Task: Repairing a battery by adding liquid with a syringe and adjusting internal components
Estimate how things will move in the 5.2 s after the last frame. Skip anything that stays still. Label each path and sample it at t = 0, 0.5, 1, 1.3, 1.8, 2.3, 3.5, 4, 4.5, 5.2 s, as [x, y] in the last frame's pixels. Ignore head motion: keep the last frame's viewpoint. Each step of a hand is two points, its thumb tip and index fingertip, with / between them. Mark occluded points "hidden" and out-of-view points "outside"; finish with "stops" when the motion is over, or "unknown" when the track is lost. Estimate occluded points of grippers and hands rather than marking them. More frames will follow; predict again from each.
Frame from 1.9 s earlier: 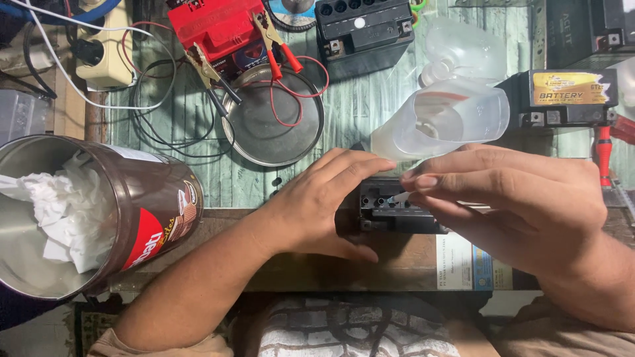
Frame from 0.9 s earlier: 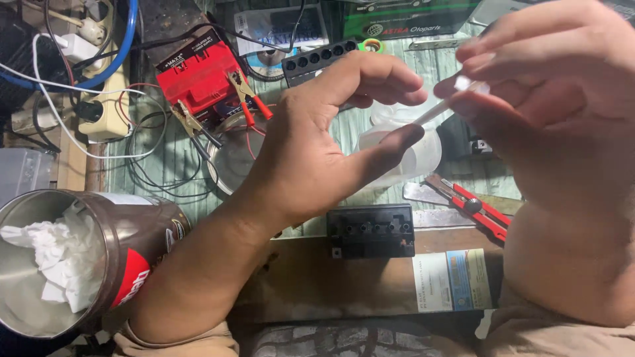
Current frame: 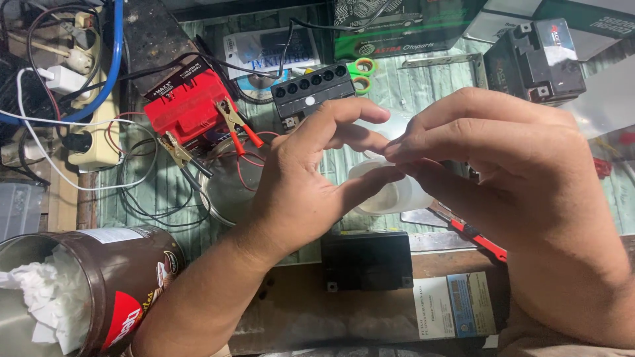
thin white plastic syringe: [393, 164] [393, 165] [395, 164] [396, 164] [398, 163] [400, 164] [404, 166] stops
left hand: [404, 176]/[382, 118] [400, 177]/[382, 124] [400, 177]/[389, 146] [402, 177]/[388, 150] [400, 177]/[384, 158] [401, 178]/[384, 159] [402, 178]/[386, 165] [402, 180]/[386, 168] stops
right hand: [402, 165]/[401, 164] [398, 171]/[402, 166] [396, 177]/[402, 164] [392, 173]/[414, 164] [394, 169]/[413, 163] [395, 165]/[414, 155] [413, 173]/[440, 154] [412, 167]/[447, 149] [423, 170]/[454, 144] [430, 161]/[451, 143]

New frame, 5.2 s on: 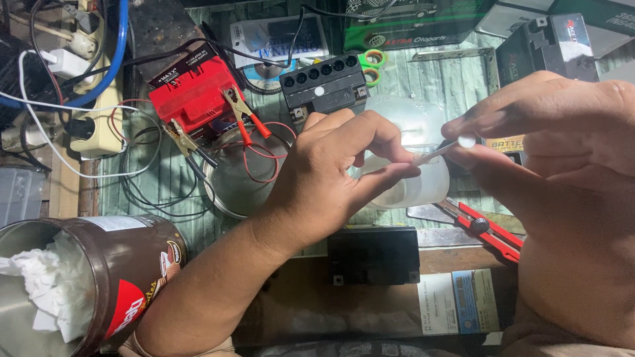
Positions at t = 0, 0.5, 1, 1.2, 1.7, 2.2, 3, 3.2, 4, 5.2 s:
thin white plastic syringe: [423, 159] [422, 159] [424, 157] [425, 158] [424, 157] [426, 156] [428, 155] [428, 156] [429, 155] [450, 164]
left hand: [417, 172]/[399, 161] [416, 173]/[397, 163] [416, 172]/[398, 162] [417, 172]/[397, 163] [416, 172]/[396, 163] [416, 172]/[394, 163] [417, 172]/[390, 166] [417, 173]/[391, 165] [416, 171]/[389, 166] [420, 199]/[388, 182]
right hand: [446, 152]/[471, 134] [452, 150]/[483, 128] [461, 146]/[520, 111] [465, 149]/[527, 109] [466, 144]/[528, 111] [484, 136]/[532, 113] [473, 147]/[552, 100] [482, 138]/[566, 99] [516, 123]/[563, 110] [439, 168]/[459, 134]

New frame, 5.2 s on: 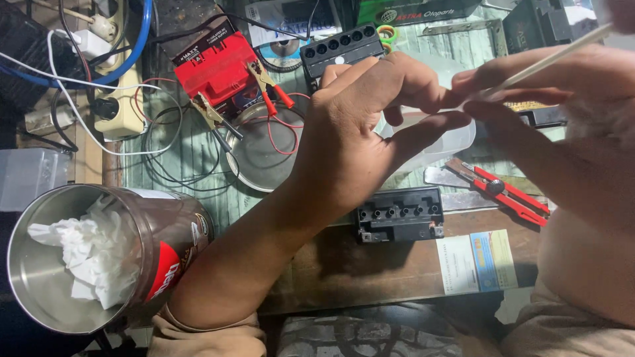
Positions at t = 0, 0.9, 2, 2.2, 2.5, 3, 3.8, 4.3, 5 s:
thin white plastic syringe: [488, 93] [477, 195] [408, 193] [415, 193] [414, 196] [428, 196] [419, 198] stops
left hand: [462, 127]/[434, 109] [443, 221]/[433, 185] [385, 210]/[381, 191] [391, 214]/[384, 194] [391, 215]/[381, 193] [395, 207]/[393, 194] [399, 211]/[401, 194] [399, 214]/[406, 198] [400, 215]/[407, 199]
right hand: [472, 108]/[495, 67] [456, 202]/[462, 182] [409, 217]/[454, 161] [414, 214]/[464, 164] [414, 214]/[473, 162] [481, 163]/[420, 197] [443, 213]/[449, 164] [458, 186]/[458, 169] [456, 196]/[452, 180]

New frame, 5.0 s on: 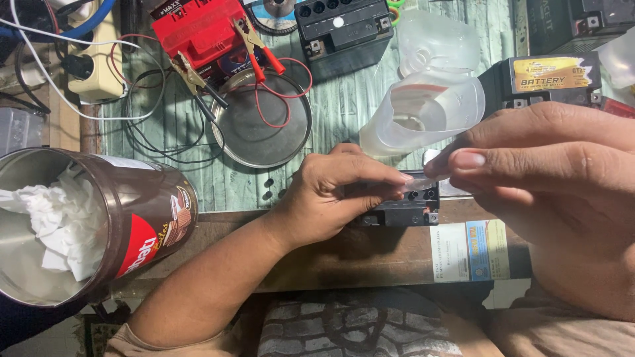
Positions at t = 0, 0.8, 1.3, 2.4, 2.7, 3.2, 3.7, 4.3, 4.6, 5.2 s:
thin white plastic syringe: [419, 184] [416, 185] [415, 186] [414, 186] [414, 186] [412, 188] [410, 187] [408, 188] stops
right hand: [458, 180]/[456, 161] [450, 189]/[448, 164] [450, 192]/[444, 164] [447, 198]/[436, 168] [439, 196]/[431, 174] [434, 209]/[429, 174] [426, 207]/[427, 176] [426, 207]/[420, 176] [430, 208]/[415, 178] [425, 203]/[416, 186]

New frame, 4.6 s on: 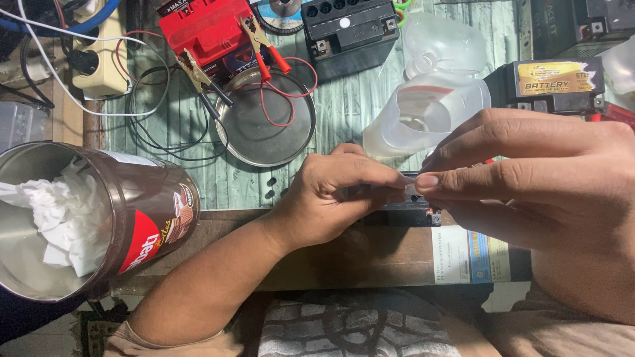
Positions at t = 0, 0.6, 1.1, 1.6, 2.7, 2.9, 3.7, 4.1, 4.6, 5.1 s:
thin white plastic syringe: [411, 189] [408, 190] [407, 191] [401, 183] [513, 143] [518, 168] [490, 178] [473, 179] [463, 183] [463, 182]
left hand: [393, 197]/[398, 189] [391, 199]/[397, 186] [396, 198]/[400, 188] [390, 192]/[398, 174] [327, 194]/[325, 158] [302, 203]/[299, 185] [317, 183]/[312, 182] [313, 179]/[303, 187] [321, 183]/[312, 182] [316, 187]/[307, 185]
right hand: [435, 209]/[421, 180] [430, 204]/[421, 187] [430, 202]/[421, 190] [414, 197]/[403, 175] [551, 165]/[619, 165] [534, 197]/[560, 204] [511, 189]/[522, 181] [496, 197]/[499, 187] [475, 187]/[482, 185] [474, 192]/[479, 194]

